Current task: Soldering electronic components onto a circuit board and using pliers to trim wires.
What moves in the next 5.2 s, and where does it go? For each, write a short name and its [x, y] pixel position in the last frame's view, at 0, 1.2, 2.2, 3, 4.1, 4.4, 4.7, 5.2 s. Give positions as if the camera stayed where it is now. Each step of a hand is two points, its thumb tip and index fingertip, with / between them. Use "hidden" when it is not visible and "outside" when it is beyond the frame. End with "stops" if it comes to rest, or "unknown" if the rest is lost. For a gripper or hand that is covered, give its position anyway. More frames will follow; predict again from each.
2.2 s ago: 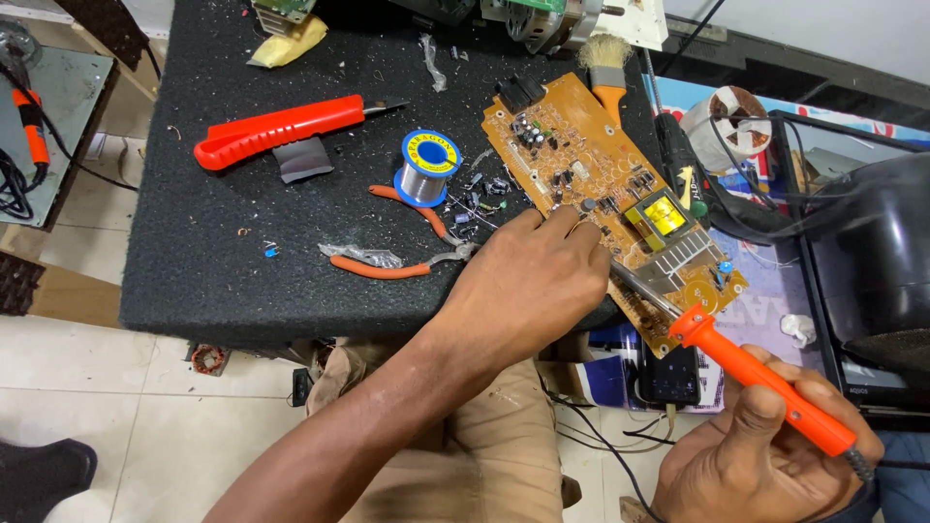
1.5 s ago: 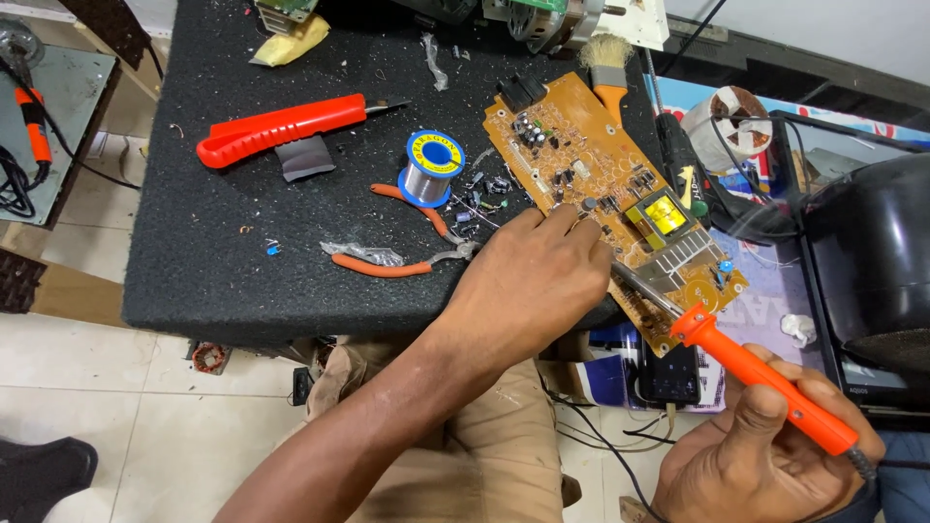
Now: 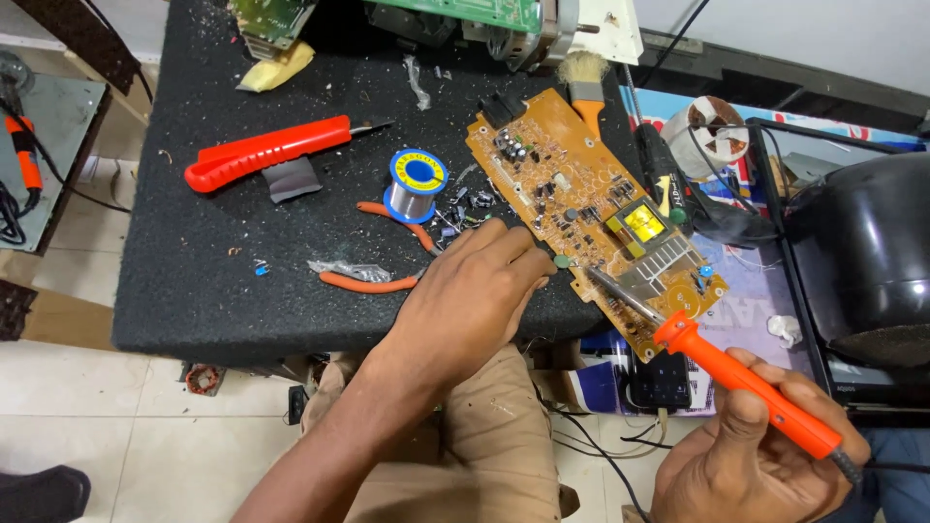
orange soldering iron: [716, 363] [712, 361] [736, 371] [738, 368] [716, 347] [712, 345] stops
small green disc capacitor: [562, 261] hidden [571, 271] [579, 265] [582, 256] hidden hidden hidden
left hand: [540, 279]/[541, 275] [533, 280]/[554, 277] [552, 271]/[573, 255] [573, 261]/[583, 257] [563, 245]/[578, 257] [562, 241]/[581, 251] [559, 242]/[579, 249] [571, 244]/[577, 253]
right hand: [749, 392]/[798, 398] [746, 391]/[786, 397] [772, 402]/[810, 407] [771, 401]/[815, 402] [752, 375]/[802, 382] [752, 366]/[792, 376] stops

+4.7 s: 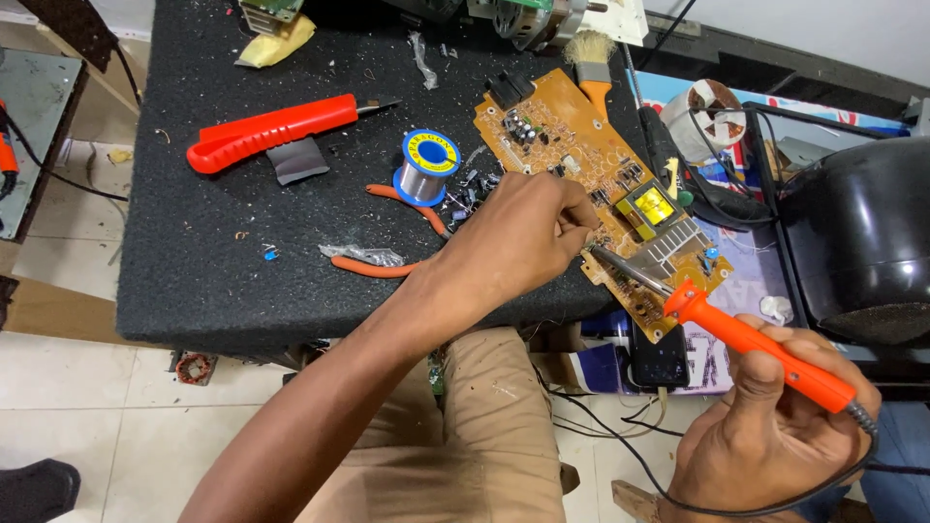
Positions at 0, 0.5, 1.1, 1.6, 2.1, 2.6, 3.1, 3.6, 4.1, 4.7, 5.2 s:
orange soldering iron: [724, 325] [720, 327] [721, 331] [726, 340] [732, 342] [726, 336] [725, 337] [724, 334] [730, 340] [726, 338] [726, 331]
left hand: [570, 226]/[590, 233] [583, 228]/[588, 237] [583, 229]/[585, 238] [589, 235]/[588, 236] [598, 236]/[595, 229] [592, 232]/[601, 227] [593, 234]/[601, 228] [604, 247]/[596, 243] [605, 241]/[599, 237] [599, 243]/[595, 240] [596, 242]/[590, 241]
right hand: [763, 345]/[806, 356] [757, 346]/[804, 358] [759, 352]/[797, 362] [758, 368]/[796, 378] [771, 373]/[810, 379] [768, 364]/[805, 368] [765, 360]/[797, 366] [764, 353]/[794, 362] [770, 360]/[799, 369] [764, 355]/[799, 368] [762, 349]/[798, 360]

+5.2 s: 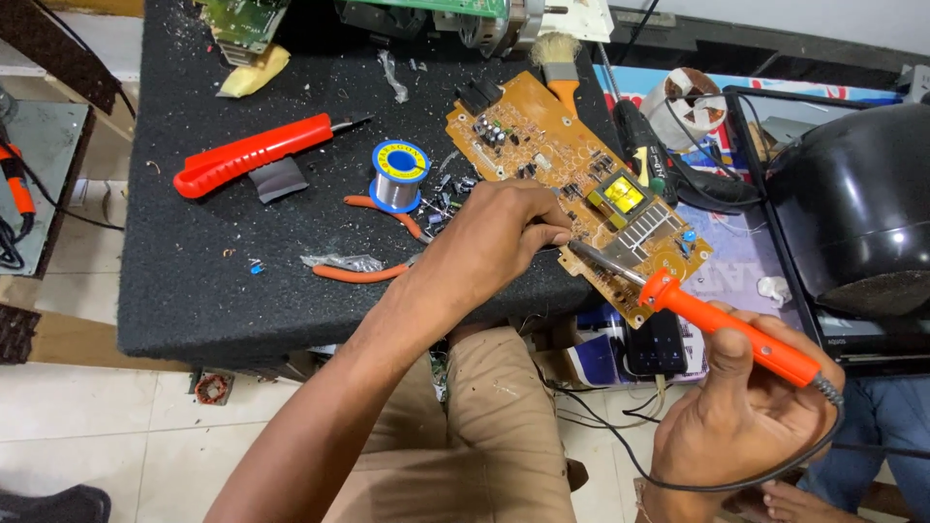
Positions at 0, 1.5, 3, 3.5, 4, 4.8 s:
orange soldering iron: [696, 309] [735, 373] [707, 326] [701, 316] stops
blue spool of solder wire: [398, 176] [398, 180] [416, 186] stops
left hand: [567, 234]/[561, 234] [529, 260]/[522, 253] [553, 262]/[536, 264] [548, 256]/[529, 262] stops
right hand: [730, 324]/[768, 332] [769, 395]/[812, 396] [743, 354]/[773, 352] [741, 347]/[777, 341] stops

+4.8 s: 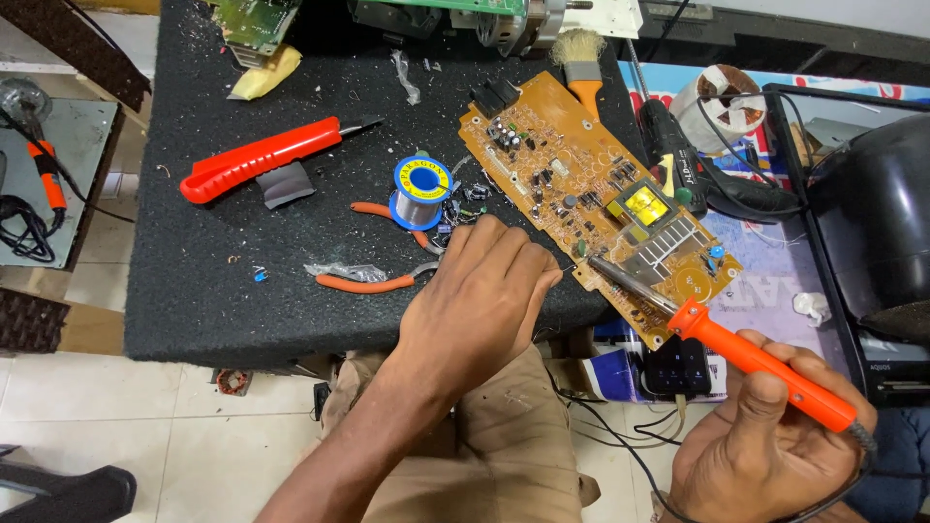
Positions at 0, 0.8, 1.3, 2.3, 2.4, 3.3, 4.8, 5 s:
left hand: [554, 271]/[533, 280] [556, 261]/[534, 274] [563, 258]/[538, 271] [563, 254]/[543, 266] [563, 253]/[544, 268] [565, 258]/[543, 273] [542, 256]/[547, 273] [544, 253]/[548, 276]

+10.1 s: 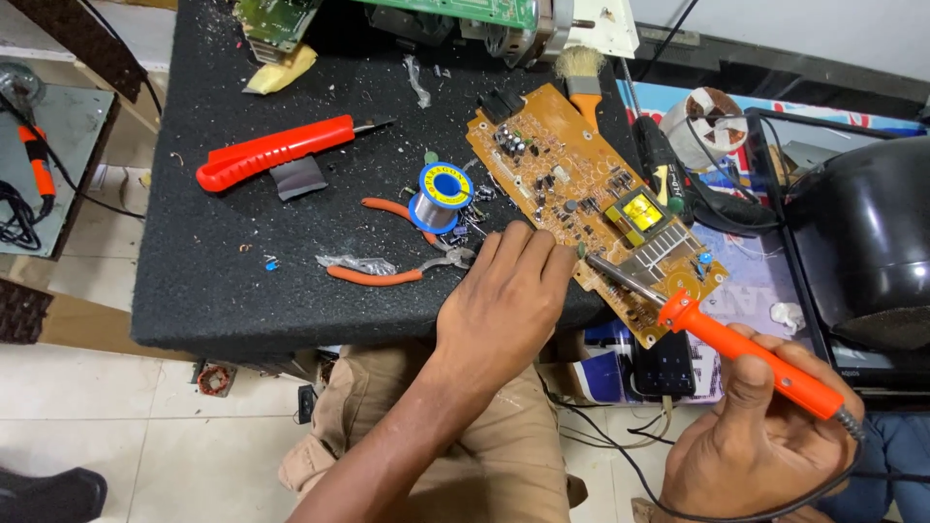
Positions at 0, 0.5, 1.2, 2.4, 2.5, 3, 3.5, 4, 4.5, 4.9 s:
orange soldering iron: [713, 334] [728, 349] [734, 401] [731, 420] [720, 421] [676, 416] [616, 403] [588, 414] [611, 460] [624, 466]
left hand: [539, 259]/[551, 278] [573, 257]/[575, 245] [609, 250]/[593, 246] [546, 296]/[535, 288] [551, 309]/[531, 290] [461, 353]/[469, 343] [442, 416]/[444, 393] [446, 413]/[447, 406] [444, 417]/[450, 412] [451, 423]/[458, 428]
right hand: [752, 351]/[788, 356] [766, 374]/[801, 378] [773, 433]/[806, 429] [774, 452]/[803, 441] [765, 437]/[798, 444] [705, 446]/[741, 438] [632, 457]/[682, 453] [529, 487]/[563, 493] outside outside

